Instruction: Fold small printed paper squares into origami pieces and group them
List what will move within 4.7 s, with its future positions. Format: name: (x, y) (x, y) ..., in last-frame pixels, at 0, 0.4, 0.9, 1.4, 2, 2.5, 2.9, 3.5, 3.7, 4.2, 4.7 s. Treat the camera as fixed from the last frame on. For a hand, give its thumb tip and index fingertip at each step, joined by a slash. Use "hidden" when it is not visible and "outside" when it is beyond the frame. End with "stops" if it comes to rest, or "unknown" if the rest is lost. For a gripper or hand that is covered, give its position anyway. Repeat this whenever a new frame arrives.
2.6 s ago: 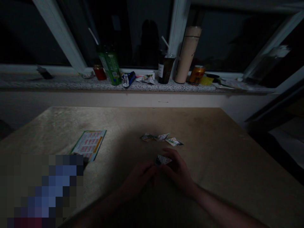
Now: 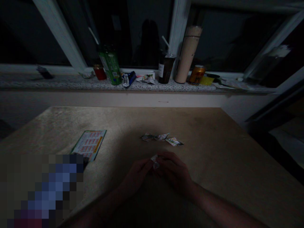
printed paper origami boat: (155, 161) (156, 160) (157, 162) (158, 165) (158, 169) (159, 172) (159, 173) (160, 164) (160, 165) (157, 163) (156, 170)
left hand: (153, 161)/(157, 173) (155, 166)/(157, 171) (161, 170)/(160, 171) (161, 174)/(159, 182) (162, 174)/(161, 190) (162, 178)/(159, 189) (162, 178)/(158, 192) (154, 165)/(156, 173) (155, 165)/(156, 173) (154, 161)/(154, 172) (152, 165)/(154, 171)
right hand: (162, 169)/(156, 160) (160, 171)/(154, 163) (163, 164)/(164, 167) (160, 166)/(160, 177) (160, 166)/(161, 179) (159, 164)/(162, 178) (158, 165)/(162, 179) (155, 172)/(161, 180) (156, 173)/(163, 181) (156, 169)/(159, 180) (157, 171)/(162, 180)

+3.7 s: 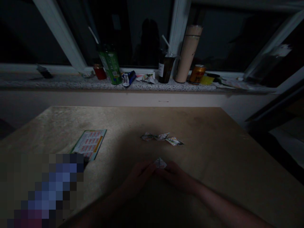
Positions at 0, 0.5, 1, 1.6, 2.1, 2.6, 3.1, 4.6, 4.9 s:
printed paper origami boat: (160, 164) (157, 163) (156, 170) (155, 167) (157, 169) (156, 159) (157, 164) (157, 167) (158, 170)
left hand: (155, 164)/(156, 172) (154, 161)/(154, 171) (152, 164)/(154, 170) (161, 170)/(157, 186) (160, 171)/(157, 189) (154, 162)/(156, 160) (154, 165)/(154, 154) (155, 164)/(156, 165) (156, 164)/(156, 167)
right hand: (156, 172)/(163, 181) (156, 168)/(159, 179) (157, 170)/(162, 179) (159, 164)/(161, 174) (160, 166)/(160, 174) (162, 160)/(160, 163) (162, 163)/(161, 168) (158, 165)/(158, 173) (161, 165)/(162, 174)

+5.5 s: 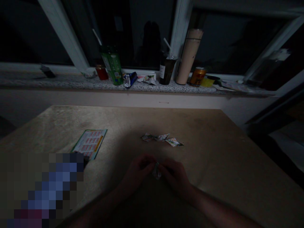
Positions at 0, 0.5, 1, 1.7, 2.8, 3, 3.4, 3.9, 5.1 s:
printed paper origami boat: (157, 170) (158, 167) (155, 165) (156, 162) (158, 170) (160, 170) (163, 166) (162, 166) (157, 160)
left hand: (154, 164)/(155, 162) (159, 170)/(154, 164) (158, 167)/(148, 163) (154, 162)/(145, 156) (159, 172)/(157, 186) (158, 170)/(155, 184) (154, 162)/(152, 179) (158, 170)/(156, 183) (143, 153)/(156, 163)
right hand: (159, 166)/(160, 174) (163, 162)/(162, 169) (164, 160)/(166, 167) (157, 166)/(158, 167) (159, 168)/(159, 179) (160, 165)/(161, 176) (159, 166)/(160, 174) (162, 163)/(163, 179) (171, 157)/(159, 157)

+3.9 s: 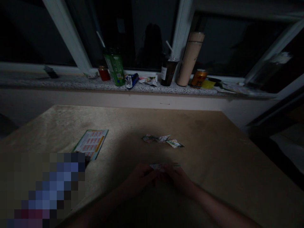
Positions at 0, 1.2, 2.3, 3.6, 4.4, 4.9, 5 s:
printed paper origami boat: (163, 167) (158, 161) (157, 163) (156, 155) (151, 148) stops
left hand: (159, 171)/(157, 184) (144, 154)/(157, 164) (147, 153)/(153, 159) (144, 153)/(150, 151) (140, 151)/(143, 147) stops
right hand: (163, 164)/(164, 180) (172, 158)/(160, 158) (166, 159)/(164, 158) (166, 155)/(165, 156) (159, 147)/(158, 150) (157, 145)/(157, 147) (157, 144)/(157, 147)

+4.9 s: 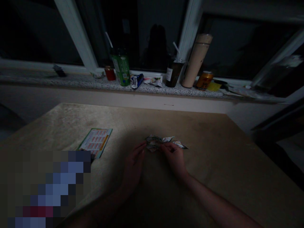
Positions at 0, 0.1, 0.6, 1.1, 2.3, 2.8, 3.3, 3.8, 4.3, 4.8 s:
printed paper sheet with teal border: (96, 142) (96, 142) (96, 142) (96, 142) (96, 142) (96, 142) (96, 145) (100, 147) (98, 148) (96, 148)
left hand: (144, 151)/(148, 145) (144, 151)/(148, 145) (145, 151)/(148, 144) (144, 151)/(146, 143) (126, 178)/(127, 160) (116, 182)/(112, 166) unknown
right hand: (161, 145)/(161, 148) (161, 145)/(161, 148) (160, 145)/(160, 148) (161, 145)/(162, 147) (130, 169)/(123, 162) (116, 168)/(109, 160) (106, 163)/(97, 151) (108, 161)/(100, 155) (105, 164)/(96, 160) (104, 160)/(98, 159)

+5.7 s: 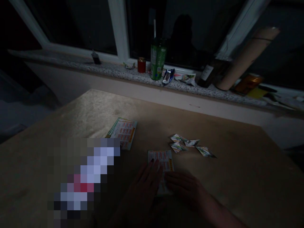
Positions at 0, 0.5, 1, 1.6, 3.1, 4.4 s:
printed paper sheet with teal border: (161, 171) (177, 183) (186, 184) (185, 185) (188, 184) (187, 181)
left hand: (163, 199)/(164, 170) (172, 211)/(180, 184) (185, 214)/(188, 184) (168, 203)/(183, 182) (175, 195)/(183, 172) (182, 220)/(195, 193)
right hand: (175, 193)/(165, 188) (194, 204)/(181, 187) (197, 213)/(189, 182) (198, 220)/(187, 187) (200, 190)/(195, 188) (198, 186)/(192, 173)

